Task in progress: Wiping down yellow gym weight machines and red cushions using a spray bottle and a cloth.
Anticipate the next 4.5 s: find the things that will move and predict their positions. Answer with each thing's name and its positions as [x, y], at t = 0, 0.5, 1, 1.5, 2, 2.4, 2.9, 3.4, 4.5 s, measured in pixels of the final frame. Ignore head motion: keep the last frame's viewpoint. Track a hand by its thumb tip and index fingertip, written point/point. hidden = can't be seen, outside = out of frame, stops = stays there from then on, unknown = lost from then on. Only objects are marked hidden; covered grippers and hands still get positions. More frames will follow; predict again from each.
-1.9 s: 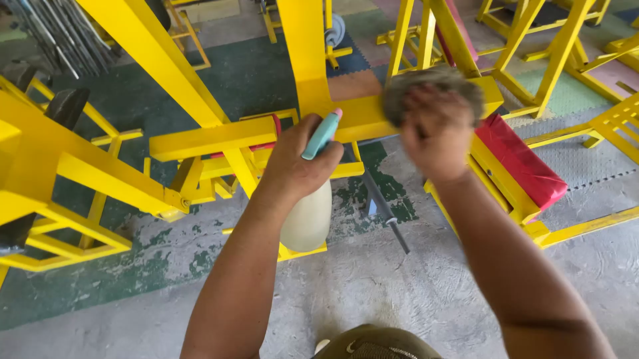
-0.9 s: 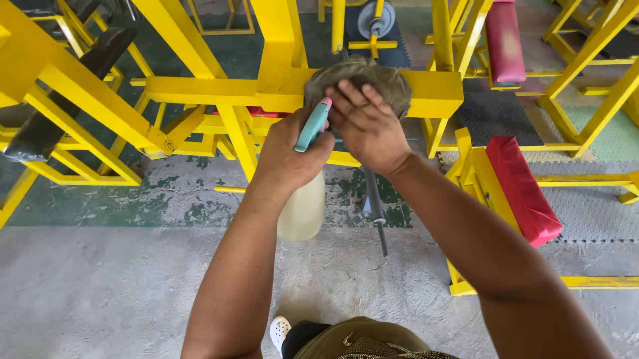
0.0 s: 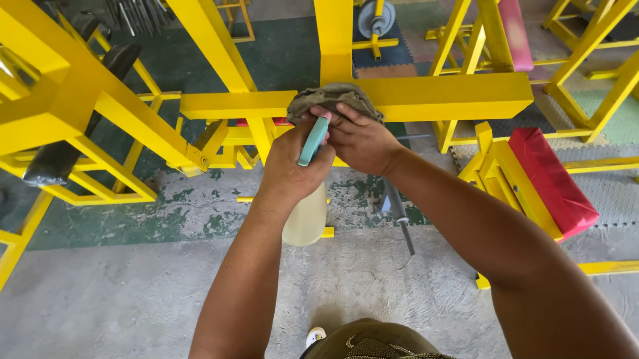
spray bottle with teal trigger head: [307, 197] [298, 189] [273, 182] [320, 186] [366, 183] [403, 189] [368, 193] [289, 162] [244, 129]
olive-grey cleaning cloth: [334, 102] [409, 95] [335, 75] [479, 95] [475, 97] [456, 106] [430, 89] [355, 69] outside
left hand: [327, 146]/[324, 130] [323, 141]/[322, 134] [296, 132]/[295, 128] [356, 144]/[354, 139] [401, 140]/[398, 130] [442, 146]/[436, 133] [390, 142]/[383, 130] [316, 115]/[315, 106] [274, 80]/[275, 75]
right hand: [339, 146]/[319, 132] [390, 135]/[372, 121] [303, 107]/[310, 90] [440, 124]/[445, 95] [437, 126]/[461, 98] [425, 138]/[440, 110] [395, 122]/[396, 88] [326, 82]/[334, 56] [328, 18]/outside

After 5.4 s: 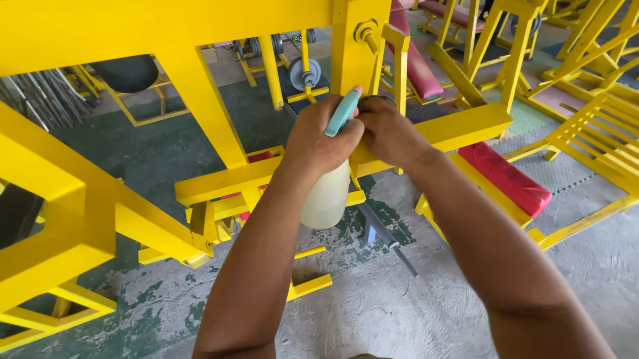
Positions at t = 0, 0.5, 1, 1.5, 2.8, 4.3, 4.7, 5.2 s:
spray bottle with teal trigger head: [327, 177] [321, 156] [325, 151] [296, 148] [266, 149] [274, 188] [286, 206] [298, 220]
olive-grey cleaning cloth: [375, 104] [354, 3] outside [364, 3] [352, 92] [340, 154] [343, 205] [335, 171]
left hand: [357, 118]/[351, 112] [344, 82]/[333, 74] [350, 76]/[340, 69] [321, 84]/[320, 70] [293, 112]/[298, 107] [297, 159]/[299, 159] [308, 176]/[311, 170] [316, 187]/[313, 186]
right hand: [360, 135]/[349, 120] [372, 22]/outside [370, 26]/outside [388, 30]/outside [330, 124]/[330, 100] [322, 165]/[322, 145] [347, 201]/[347, 195] [334, 170]/[346, 164]

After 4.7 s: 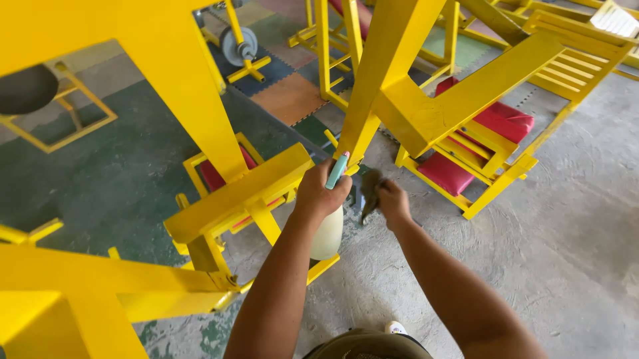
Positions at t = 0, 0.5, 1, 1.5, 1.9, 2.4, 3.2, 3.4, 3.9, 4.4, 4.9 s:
spray bottle with teal trigger head: [329, 217] [346, 229] [368, 236] [373, 277] [351, 280] [308, 284] [297, 295] [285, 287] [282, 276] [291, 297] [306, 307]
olive-grey cleaning cloth: [370, 191] [358, 157] [353, 148] [358, 186] [355, 217] [267, 221] [258, 213] [265, 212] [245, 218] [278, 237] [288, 250]
left hand: [348, 174]/[344, 165] [356, 185]/[349, 183] [371, 191]/[362, 188] [368, 236]/[359, 234] [340, 252]/[331, 249] [299, 269]/[292, 258] [290, 272]/[286, 265] [282, 264]/[277, 259] [280, 251]/[273, 248] [290, 275]/[284, 270] [302, 279]/[296, 274]
right hand: [374, 186]/[370, 179] [356, 156]/[369, 145] [363, 144]/[365, 140] [366, 177]/[365, 170] [367, 196]/[346, 197] [266, 230]/[262, 208] [265, 220]/[254, 209] [265, 234]/[256, 217] [252, 220]/[239, 210] [288, 251]/[275, 244] [302, 265]/[288, 254]

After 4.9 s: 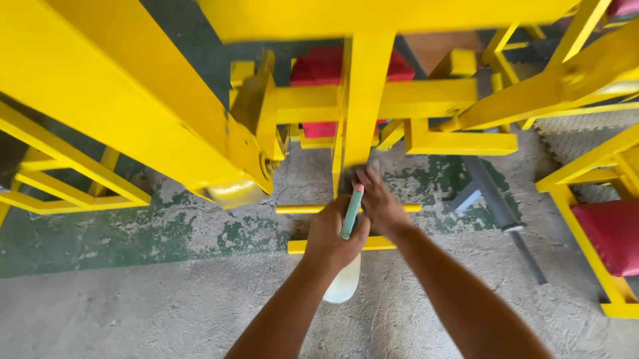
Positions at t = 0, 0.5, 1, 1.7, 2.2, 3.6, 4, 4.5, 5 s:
spray bottle with teal trigger head: [344, 257] [427, 304] outside outside outside outside outside outside outside
olive-grey cleaning cloth: [357, 177] [467, 234] outside outside outside outside outside outside outside
left hand: [363, 216]/[356, 204] [457, 250]/[446, 235] outside outside outside outside outside outside outside
right hand: [364, 207]/[354, 181] [503, 221]/[470, 210] outside outside outside outside outside outside outside

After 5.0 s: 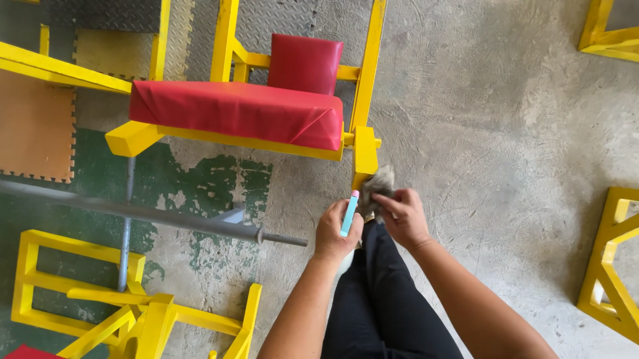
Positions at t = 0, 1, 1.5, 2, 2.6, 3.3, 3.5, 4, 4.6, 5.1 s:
spray bottle with teal trigger head: [345, 239] [318, 202] [319, 194] [323, 188] [316, 191] [286, 210] [272, 211] [250, 218] [263, 189] [261, 186]
olive-grey cleaning cloth: [376, 189] [363, 159] [364, 152] [362, 145] [357, 128] [312, 170] [310, 157] [273, 149] [313, 150] [315, 153]
large red pad on hinged yellow frame: [237, 116] [242, 105] [244, 100] [245, 97] [244, 93] [223, 112] stops
left hand: [356, 214]/[354, 206] [354, 179]/[351, 177] [354, 171]/[349, 171] [352, 172]/[347, 164] [352, 171]/[346, 166] [295, 199]/[295, 199] [279, 200]/[279, 200] [255, 205]/[259, 196] [278, 169]/[273, 168] [276, 165]/[271, 168]
right hand: [384, 208]/[375, 195] [371, 163]/[363, 153] [370, 160]/[362, 151] [365, 156]/[357, 147] [354, 135]/[353, 129] [320, 183]/[316, 167] [312, 178]/[306, 154] [278, 167]/[263, 145] [302, 173]/[292, 146] [305, 177]/[299, 150]

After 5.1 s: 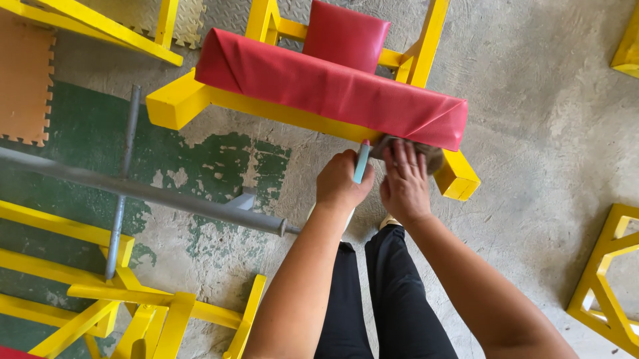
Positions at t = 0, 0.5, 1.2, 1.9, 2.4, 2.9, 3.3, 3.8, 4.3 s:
spray bottle with teal trigger head: [344, 186] [330, 201] [343, 198] [331, 204] [322, 204] [275, 205] [285, 198] [277, 193] [276, 186]
olive-grey cleaning cloth: [407, 153] [383, 143] [377, 142] [370, 139] [344, 136] [256, 110] [316, 125] [247, 111] [277, 116]
left hand: [369, 163]/[356, 165] [346, 181]/[337, 175] [359, 177]/[351, 165] [351, 188]/[343, 182] [336, 183]/[330, 177] [271, 173]/[269, 168] [285, 166]/[282, 163] [268, 160]/[265, 158] [272, 152]/[276, 150]
right hand: [387, 179]/[388, 147] [376, 171]/[371, 136] [366, 164]/[360, 133] [369, 167]/[359, 137] [344, 162]/[327, 135] [275, 133]/[245, 111] [329, 145]/[306, 124] [275, 128]/[243, 109] [296, 135]/[271, 113]

